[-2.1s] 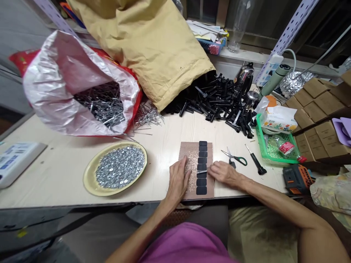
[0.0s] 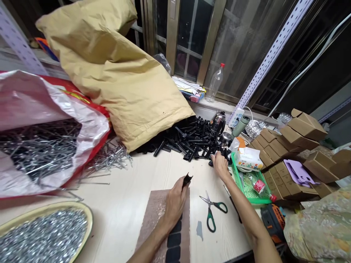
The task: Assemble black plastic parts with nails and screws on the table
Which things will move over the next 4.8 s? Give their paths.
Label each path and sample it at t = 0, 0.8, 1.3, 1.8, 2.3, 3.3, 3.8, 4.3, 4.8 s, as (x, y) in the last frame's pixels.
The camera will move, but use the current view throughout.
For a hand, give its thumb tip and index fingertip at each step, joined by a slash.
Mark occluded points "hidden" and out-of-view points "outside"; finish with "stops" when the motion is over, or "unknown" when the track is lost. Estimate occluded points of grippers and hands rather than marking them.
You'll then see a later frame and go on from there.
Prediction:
bunch of black plastic parts: (186, 181) (176, 179) (178, 180) (180, 184) (176, 177) outside (0, 259) outside (20, 236)
thin metal nail: hidden hidden hidden hidden hidden (92, 173) outside hidden hidden
left hand: (187, 183)/(189, 181) (182, 174)/(182, 172) (188, 175)/(188, 175) (194, 183)/(192, 181) (189, 176)/(188, 174) (33, 240)/(13, 235) (41, 252)/(10, 240) (34, 248)/(14, 232) (46, 238)/(52, 222)
right hand: (211, 157)/(212, 158) (204, 151)/(207, 151) (211, 156)/(212, 154) (200, 177)/(197, 174) (198, 172)/(200, 166) (98, 175)/(93, 177) outside unknown

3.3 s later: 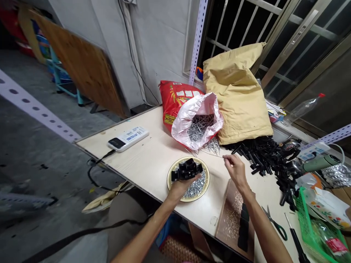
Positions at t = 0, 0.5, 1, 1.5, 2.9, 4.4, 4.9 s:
bunch of black plastic parts: (187, 171) (195, 178) (191, 174) (198, 172) (188, 165) (199, 164) (212, 171)
thin metal nail: (221, 156) (212, 174) hidden hidden hidden hidden hidden
left hand: (199, 176)/(193, 169) (202, 184)/(198, 172) (203, 181)/(198, 169) (206, 179)/(204, 173) (203, 170)/(197, 164) (212, 173)/(207, 166) (218, 181)/(217, 174)
right hand: (225, 159)/(220, 158) (219, 172)/(212, 177) unknown

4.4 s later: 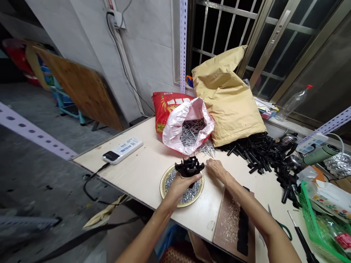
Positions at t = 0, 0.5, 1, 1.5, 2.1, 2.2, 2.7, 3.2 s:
bunch of black plastic parts: (189, 167) (203, 173) (198, 171) (198, 171) (195, 169) (193, 167) (198, 169) (207, 174)
left hand: (202, 174)/(199, 169) (209, 182)/(209, 176) (205, 179)/(204, 174) (205, 178)/(203, 173) (204, 176)/(200, 171) (206, 174)/(203, 167) (211, 177)/(208, 171) (212, 183)/(209, 179)
right hand: (211, 165)/(207, 165) (211, 154)/(214, 143) (204, 157)/(201, 156) (201, 158)/(198, 158) (203, 167)/(200, 166) (206, 166)/(202, 164) (216, 159)/(213, 159) (203, 164)/(205, 166)

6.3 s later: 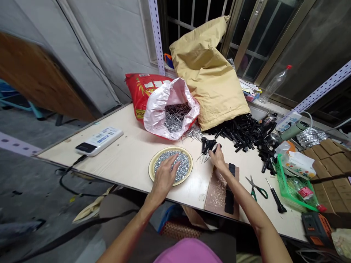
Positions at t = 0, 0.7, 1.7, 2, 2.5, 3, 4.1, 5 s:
black plastic part with nail: hidden (210, 145) (193, 161) (194, 161) (200, 162) stops
left hand: (178, 162)/(180, 155) (178, 166)/(179, 173) (181, 157)/(179, 158) (184, 157)/(182, 158) (191, 158)/(190, 158) (197, 159)/(194, 159) stops
right hand: (210, 151)/(213, 143) (205, 144)/(199, 144) (187, 163)/(179, 160) (191, 163)/(183, 160) (195, 162)/(195, 163) (199, 162)/(199, 165) (200, 164)/(200, 167) (198, 163)/(196, 164)

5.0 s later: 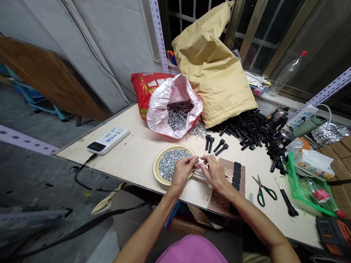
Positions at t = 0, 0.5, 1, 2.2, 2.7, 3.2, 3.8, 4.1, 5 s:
black plastic part with nail: (205, 164) (206, 164) (211, 166) (245, 185) (243, 203) (243, 184) (217, 230) hidden hidden
black plastic part with nail: (222, 150) (222, 150) (222, 150) (222, 150) (222, 150) (222, 150) (222, 150) (222, 150) (210, 151)
left hand: (200, 157)/(199, 159) (200, 157)/(199, 159) (205, 159)/(204, 160) (222, 191)/(225, 178) (221, 190)/(227, 178) (219, 190)/(226, 177) (214, 191)/(224, 177) (196, 167)/(197, 164) (184, 161)/(184, 164)
right hand: (201, 163)/(200, 163) (202, 163)/(200, 163) (206, 164)/(201, 164) (239, 184)/(235, 186) (239, 185)/(237, 190) (239, 184)/(235, 187) (220, 219)/(218, 231) (223, 177)/(220, 180) (208, 150)/(202, 150)

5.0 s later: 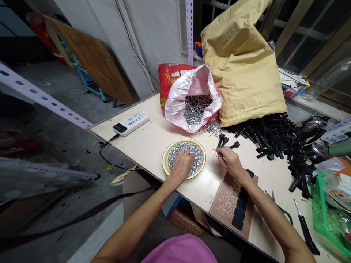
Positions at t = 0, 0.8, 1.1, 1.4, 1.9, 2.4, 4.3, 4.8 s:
black plastic part with nail: (222, 153) (204, 160) (206, 163) (209, 166) (212, 168) (213, 169) (248, 223) (256, 214)
left hand: (193, 158)/(193, 161) (195, 154)/(194, 155) (199, 157)/(196, 158) (204, 161)/(201, 159) (207, 164)/(202, 164) (209, 166)/(203, 168) (229, 199)/(232, 183) (229, 201)/(235, 185)
right hand: (220, 152)/(214, 151) (200, 161)/(192, 155) (203, 163)/(196, 158) (205, 164)/(203, 163) (207, 165)/(208, 167) (209, 167)/(208, 169) (248, 198)/(242, 204) (251, 214)/(245, 215)

